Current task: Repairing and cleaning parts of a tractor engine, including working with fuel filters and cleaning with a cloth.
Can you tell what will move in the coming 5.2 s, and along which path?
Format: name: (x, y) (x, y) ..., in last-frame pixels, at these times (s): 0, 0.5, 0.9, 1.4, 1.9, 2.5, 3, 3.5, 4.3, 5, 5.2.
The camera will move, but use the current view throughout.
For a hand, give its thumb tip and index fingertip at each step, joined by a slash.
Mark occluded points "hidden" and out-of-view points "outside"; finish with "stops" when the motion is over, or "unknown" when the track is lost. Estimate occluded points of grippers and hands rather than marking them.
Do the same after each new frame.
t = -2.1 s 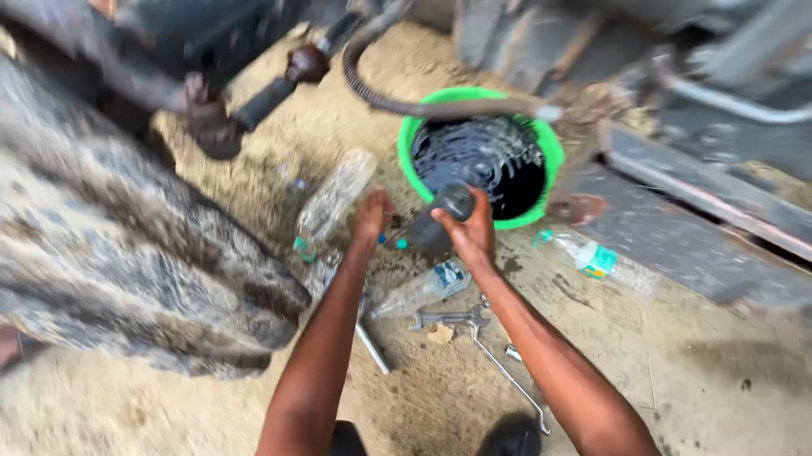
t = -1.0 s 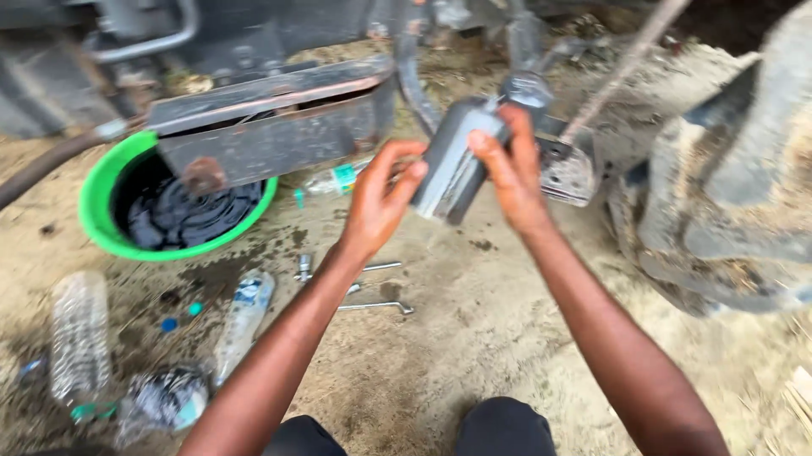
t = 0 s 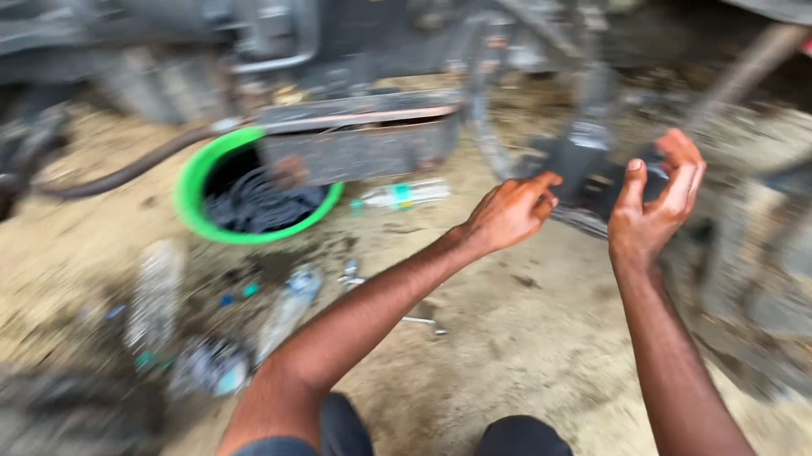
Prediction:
clear plastic packet of patterned cloth: (209, 367) (209, 367) (209, 367) (222, 299) (245, 220) outside outside hidden hidden hidden hidden
left hand: (548, 203)/(554, 178) (258, 235)/(254, 232) (233, 323)/(224, 314) (187, 290)/(199, 285) (203, 206)/(174, 188) outside outside unknown
right hand: (632, 162)/(666, 143) (268, 232)/(274, 231) (290, 298)/(274, 292) (237, 287)/(244, 288) (237, 195)/(242, 188) outside unknown

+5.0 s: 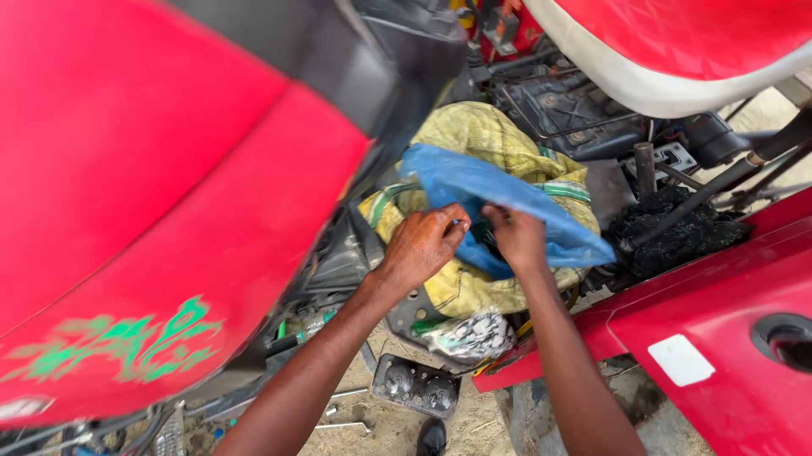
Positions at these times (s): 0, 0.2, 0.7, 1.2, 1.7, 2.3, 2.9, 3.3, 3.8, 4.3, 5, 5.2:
blue plastic bag: (505, 203) (485, 208) hidden hidden hidden hidden hidden hidden hidden hidden hidden hidden
left hand: (462, 227)/(462, 223) (427, 260)/(423, 238) outside outside (34, 432)/(60, 414) (106, 382)/(123, 371) (84, 426)/(97, 413) (55, 455)/(70, 437) (105, 424)/(94, 411) (110, 410)/(106, 409) (41, 441)/(25, 429) (52, 430)/(36, 422)
right hand: (490, 211)/(490, 205) (438, 250)/(438, 244) outside outside outside/(33, 443) outside/(86, 446) outside outside (121, 388)/(111, 394) (112, 380)/(107, 381) (126, 380)/(116, 384) (110, 390)/(102, 394)

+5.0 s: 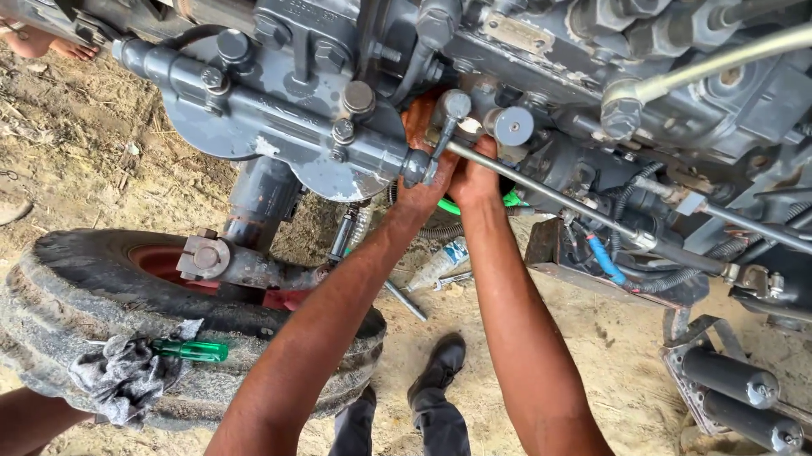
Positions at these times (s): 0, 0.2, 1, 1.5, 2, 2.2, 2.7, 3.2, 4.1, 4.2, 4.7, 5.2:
small metal sediment cup: hidden hidden hidden hidden (445, 150) (443, 170) (444, 188) (438, 226) (461, 259) (463, 255) (471, 188) (468, 177)
small plastic mesh strainer: hidden hidden hidden hidden hidden hidden (418, 182) (393, 214) (414, 264) hidden hidden hidden
left hand: (465, 143)/(453, 109) (465, 136)/(453, 108) (470, 143)/(435, 99) (456, 139)/(431, 97) (450, 165)/(435, 134) (440, 178)/(435, 156) (404, 182)/(408, 165) (383, 202)/(403, 194) (411, 240)/(419, 254) (420, 237)/(430, 246) (445, 197)/(450, 197) (471, 201)/(469, 196)
right hand: (478, 125)/(459, 118) (478, 127)/(460, 122) (474, 102)/(449, 98) (472, 117)/(453, 115) (455, 144)/(440, 142) (453, 161)/(440, 162) (455, 180)/(443, 183) (452, 206)/(432, 209) (470, 245)/(454, 248) (471, 242)/(456, 244) (481, 184)/(471, 187) (478, 174)/(473, 179)

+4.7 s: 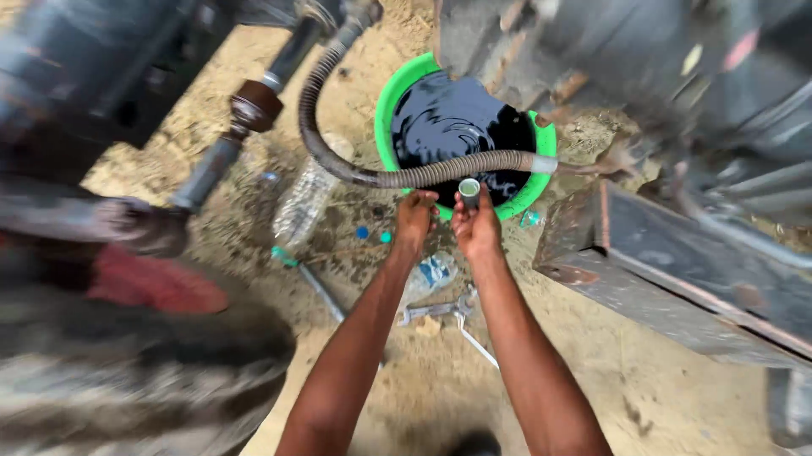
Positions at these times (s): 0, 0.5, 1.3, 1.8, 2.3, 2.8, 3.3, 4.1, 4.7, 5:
small metal sediment cup: (469, 191) (467, 180) (469, 180) (490, 181) (492, 177) (488, 190) (469, 192) (477, 209) (463, 227) (487, 202)
left hand: (429, 197)/(435, 198) (466, 206)/(464, 199) (463, 206)/(468, 196) (450, 190)/(446, 195) (442, 197)/(443, 197) (450, 186)/(454, 189) (471, 190)/(466, 176) (437, 201)/(440, 199) (430, 194)/(435, 195) (455, 196)/(455, 202)
right hand: (485, 187)/(469, 190) (481, 178)/(474, 184) (481, 181)/(471, 179) (506, 180)/(493, 182) (482, 181)/(501, 171) (496, 185)/(485, 183) (488, 182)/(472, 178) (478, 207)/(475, 203) (463, 223)/(462, 213) (494, 196)/(473, 193)

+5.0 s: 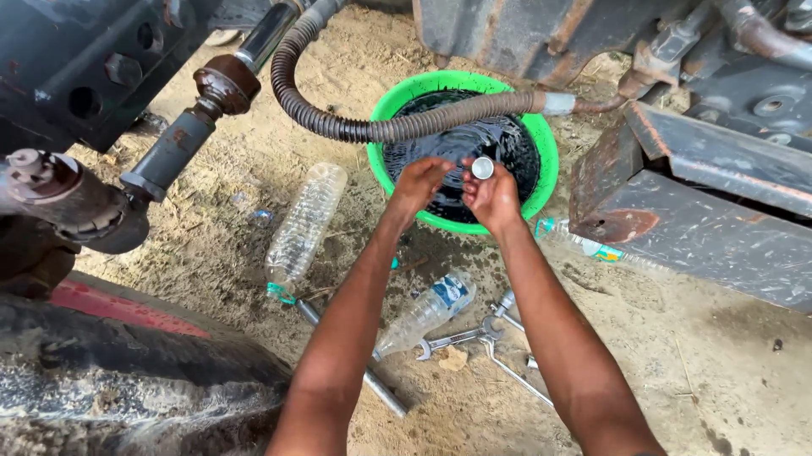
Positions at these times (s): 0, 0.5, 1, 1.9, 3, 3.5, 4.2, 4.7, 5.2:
small metal sediment cup: (482, 168) (457, 163) (479, 184) (495, 229) outside outside outside hidden hidden
small plastic mesh strainer: hidden (422, 184) (415, 182) (445, 255) hidden hidden hidden hidden hidden
left hand: (447, 164)/(449, 173) (422, 144)/(443, 157) (416, 149)/(432, 163) (429, 205)/(458, 227) outside outside unknown
right hand: (488, 160)/(465, 162) (479, 151)/(463, 153) (470, 197)/(481, 181) (502, 194)/(458, 212) outside outside unknown

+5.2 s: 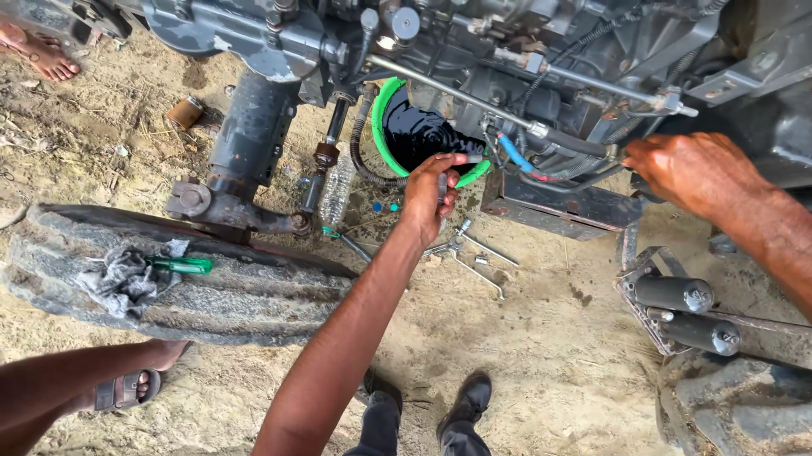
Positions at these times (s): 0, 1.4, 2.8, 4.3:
small plastic mesh strainer: (441, 186) (406, 122) (381, 110) (390, 103)
left hand: (450, 158)/(460, 161) (413, 106)/(412, 86) (366, 107)/(374, 105) (343, 89)/(361, 82)
right hand: (635, 171)/(641, 156) (613, 156)/(617, 158) (386, 98)/(381, 103) (406, 93)/(399, 104)

